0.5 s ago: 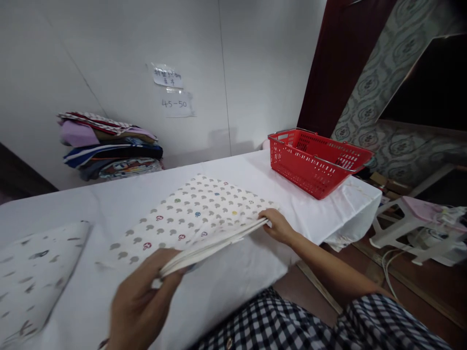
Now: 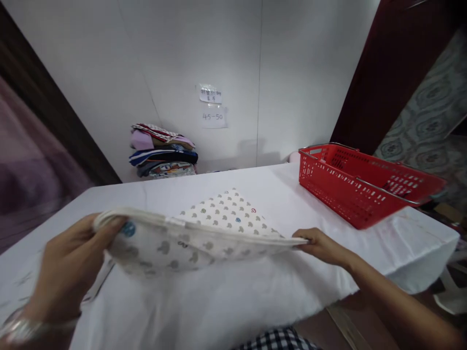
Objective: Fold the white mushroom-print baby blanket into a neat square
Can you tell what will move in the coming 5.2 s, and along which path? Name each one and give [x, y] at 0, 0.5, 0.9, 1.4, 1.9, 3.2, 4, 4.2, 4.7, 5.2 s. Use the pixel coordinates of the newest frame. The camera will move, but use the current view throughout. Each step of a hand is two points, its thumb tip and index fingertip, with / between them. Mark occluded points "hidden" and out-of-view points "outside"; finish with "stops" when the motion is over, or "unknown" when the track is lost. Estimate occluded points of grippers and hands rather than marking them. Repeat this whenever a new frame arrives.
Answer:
white mushroom-print baby blanket: [212, 230] [199, 130] [227, 189] [232, 217] [232, 220] [231, 216] stops
left hand: [133, 210]/[134, 210] [96, 34]/[104, 53] [161, 200]/[163, 196] [169, 264]/[174, 258] [221, 266]/[223, 258] [248, 257]/[249, 257] [245, 255]/[247, 259] [244, 254]/[247, 257] [245, 251]/[247, 255] [245, 256]/[249, 259]
right hand: [297, 245]/[292, 246] [282, 94]/[284, 99] [293, 195]/[286, 196] [294, 253]/[284, 249] [269, 260]/[265, 257] [267, 253]/[261, 250] [277, 257]/[270, 257] [284, 256]/[277, 252] [287, 257]/[280, 253] [295, 256]/[291, 256]

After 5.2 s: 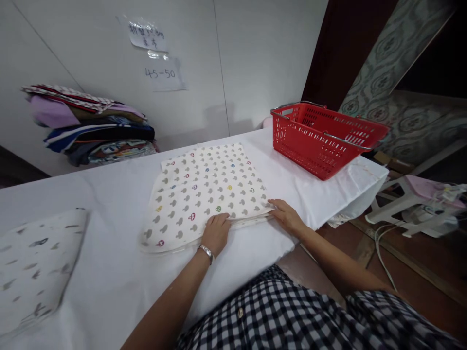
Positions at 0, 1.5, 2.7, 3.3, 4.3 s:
left hand: [226, 226]/[231, 227] [238, 221]/[241, 222] [241, 222]/[246, 223] [241, 224]/[247, 223] [238, 223]/[245, 217]

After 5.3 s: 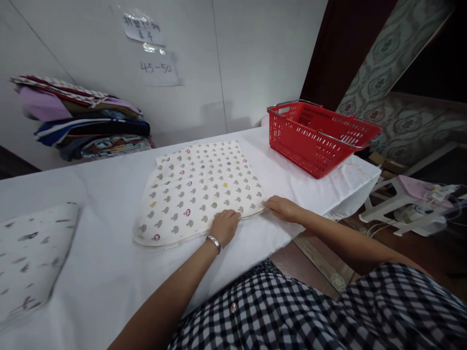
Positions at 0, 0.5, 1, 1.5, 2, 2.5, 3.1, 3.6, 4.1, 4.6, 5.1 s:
left hand: [238, 221]/[240, 216] [242, 217]/[245, 208] [251, 209]/[251, 211] [253, 211]/[254, 209] [262, 205]/[264, 203] [265, 208]/[266, 209] [263, 208]/[265, 208] [227, 219]/[228, 213] [232, 221]/[233, 218] [229, 222]/[232, 225] [233, 225]/[235, 226]
right hand: [271, 209]/[263, 207] [272, 206]/[265, 203] [271, 205]/[268, 201] [267, 207]/[267, 205] [270, 208]/[270, 207] [269, 210]/[267, 201] [270, 206]/[264, 204] [269, 202]/[266, 198] [268, 202]/[265, 198] [269, 205]/[266, 201] [269, 207]/[266, 203]

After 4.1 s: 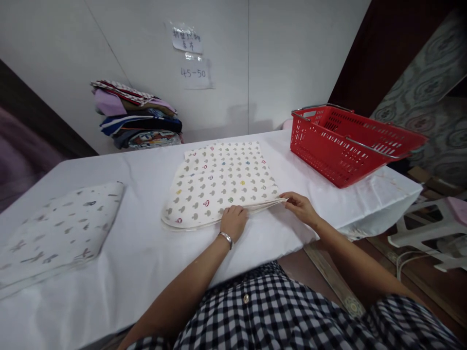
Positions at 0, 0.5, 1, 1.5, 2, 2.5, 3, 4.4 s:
left hand: [246, 217]/[247, 214] [244, 217]/[246, 220] [247, 220]/[248, 221] [244, 217]/[246, 219] [246, 220]/[248, 223] [242, 211]/[244, 214] [243, 211]/[246, 213] [258, 213]/[259, 214]

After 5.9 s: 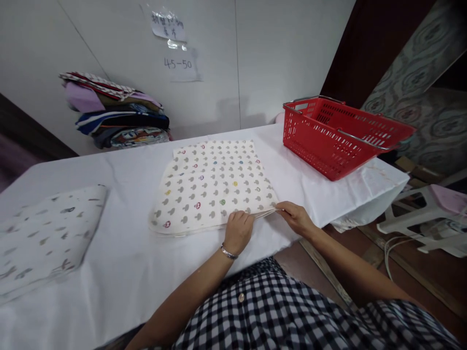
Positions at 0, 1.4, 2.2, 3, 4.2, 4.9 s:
left hand: [251, 221]/[252, 224] [251, 226]/[251, 228] [264, 223]/[262, 225] [245, 224]/[245, 226] [210, 232]/[212, 233] [196, 233]/[203, 231]
right hand: [278, 212]/[273, 209] [280, 221]/[273, 216] [280, 222]/[272, 213] [281, 220]/[275, 217] [279, 222]/[275, 218] [256, 224]/[248, 222]

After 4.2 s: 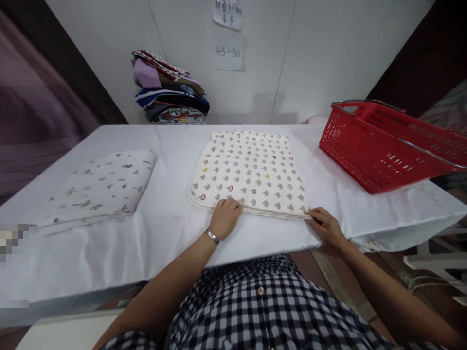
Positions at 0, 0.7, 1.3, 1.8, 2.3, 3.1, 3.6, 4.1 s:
left hand: [241, 211]/[241, 213] [228, 209]/[233, 209] [226, 208]/[230, 202] [220, 206]/[224, 207] [224, 209]/[225, 210] [224, 208]/[228, 208] [226, 207]/[228, 209] [221, 207]/[226, 209]
right hand: [308, 219]/[303, 215] [284, 215]/[276, 211] [259, 214]/[255, 212] [253, 209]/[248, 210] [254, 211]/[248, 211] [251, 210]/[247, 209] [250, 212]/[245, 211] [248, 211]/[241, 207]

